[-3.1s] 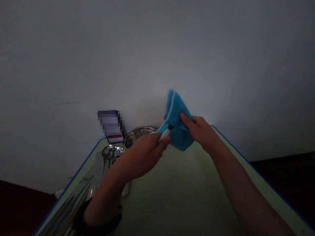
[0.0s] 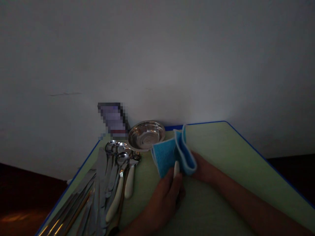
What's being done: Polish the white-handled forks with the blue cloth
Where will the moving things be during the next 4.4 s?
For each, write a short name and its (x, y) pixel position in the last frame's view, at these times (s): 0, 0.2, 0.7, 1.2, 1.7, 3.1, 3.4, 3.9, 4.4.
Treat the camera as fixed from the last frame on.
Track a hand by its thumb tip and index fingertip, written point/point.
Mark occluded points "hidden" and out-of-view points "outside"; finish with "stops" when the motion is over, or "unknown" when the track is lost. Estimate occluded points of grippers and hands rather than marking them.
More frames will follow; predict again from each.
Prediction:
white-handled fork: (177, 167) (178, 174) (184, 161) (180, 165) (179, 165) (175, 159) (175, 158) (172, 154) (181, 163)
blue cloth: (173, 153) (173, 152) (181, 145) (176, 148) (175, 149) (177, 147) (174, 145) (184, 142) (177, 148)
left hand: (181, 174)/(183, 184) (183, 176)/(185, 183) (184, 178)/(186, 190) (184, 175)/(184, 192) (181, 175)/(179, 198) (170, 163)/(172, 182) (176, 167)/(178, 187) (173, 165)/(177, 184) (184, 174)/(181, 195)
right hand: (179, 157)/(173, 154) (177, 153)/(172, 153) (185, 139)/(179, 140) (181, 143)/(175, 145) (181, 142)/(175, 147) (187, 137)/(177, 139) (190, 136)/(177, 140) (191, 137)/(185, 137) (182, 143)/(176, 144)

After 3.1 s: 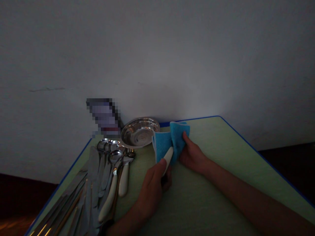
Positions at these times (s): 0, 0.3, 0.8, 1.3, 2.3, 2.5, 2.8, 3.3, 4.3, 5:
white-handled fork: (169, 154) (170, 153) (166, 149) (175, 158) (178, 153) (177, 153) (178, 153) (177, 156) (178, 164) (178, 164)
blue cloth: (171, 142) (168, 140) (178, 137) (171, 143) (173, 143) (173, 143) (172, 143) (171, 144) (169, 149) (169, 149)
left hand: (165, 158)/(167, 177) (170, 162)/(173, 181) (167, 160)/(172, 179) (178, 169)/(176, 189) (175, 169)/(181, 180) (173, 169)/(180, 181) (174, 171)/(176, 184) (179, 172)/(180, 184) (182, 175)/(181, 194) (183, 176)/(181, 194)
right hand: (182, 132)/(171, 135) (185, 131)/(171, 135) (186, 132)/(179, 131) (176, 138)/(170, 139) (178, 135)/(172, 141) (178, 135)/(172, 141) (177, 135)/(170, 141) (175, 137)/(170, 140) (175, 147)/(178, 148) (174, 147)/(176, 148)

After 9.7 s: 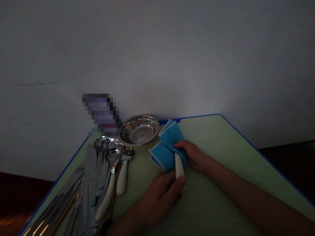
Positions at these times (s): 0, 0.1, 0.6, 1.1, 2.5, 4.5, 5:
white-handled fork: (179, 163) (179, 162) (178, 162) (178, 162) (174, 153) (172, 152) (170, 152)
blue cloth: (168, 146) (168, 146) (168, 147) (168, 147) (175, 139) (188, 141) (181, 137)
left hand: (185, 177)/(182, 194) (185, 177)/(182, 195) (185, 177)/(182, 195) (186, 178)/(183, 195) (172, 161)/(176, 175) (170, 166)/(176, 179) (168, 164)/(173, 179)
right hand: (174, 145)/(176, 146) (174, 144)/(174, 146) (172, 141)/(169, 144) (171, 142)/(168, 144) (179, 137)/(181, 141) (194, 128)/(183, 131) (186, 128)/(178, 127)

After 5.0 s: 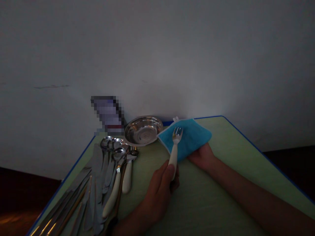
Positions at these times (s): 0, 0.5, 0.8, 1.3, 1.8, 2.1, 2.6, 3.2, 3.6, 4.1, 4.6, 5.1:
white-handled fork: (174, 152) (180, 155) (180, 156) (179, 156) (180, 155) (178, 154) (179, 157) (180, 155) (179, 155) (180, 156) (180, 157) (180, 160)
blue cloth: (184, 138) (191, 143) (186, 142) (183, 141) (180, 141) (178, 141) (174, 144) (188, 141) (186, 141) (188, 141) (187, 143) (174, 144)
left hand: (172, 164)/(177, 178) (179, 167)/(182, 183) (180, 168)/(183, 185) (178, 167)/(181, 184) (180, 168)/(184, 182) (179, 167)/(182, 182) (182, 170)/(184, 182) (180, 167)/(182, 185) (179, 167)/(183, 183) (181, 168)/(184, 183) stops

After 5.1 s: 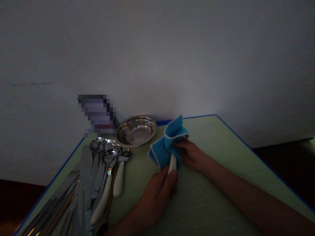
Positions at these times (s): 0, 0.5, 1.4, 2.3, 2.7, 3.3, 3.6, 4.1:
white-handled fork: (173, 160) (174, 157) (172, 156) (171, 158) (176, 157) (174, 161) (177, 154) hidden
blue cloth: (168, 144) (171, 144) (175, 144) (166, 143) (172, 139) (166, 146) (171, 141) (176, 151)
left hand: (176, 170)/(177, 186) (176, 168)/(177, 185) (172, 168)/(175, 186) (172, 163)/(175, 180) (176, 168)/(178, 187) (175, 167)/(179, 181) (178, 170)/(183, 180) (158, 156)/(158, 168)
right hand: (173, 143)/(173, 139) (178, 133)/(173, 140) (182, 132)/(175, 137) (172, 139)/(169, 138) (186, 128)/(175, 132) (173, 139)/(172, 144) (177, 133)/(172, 137) (173, 141)/(172, 147)

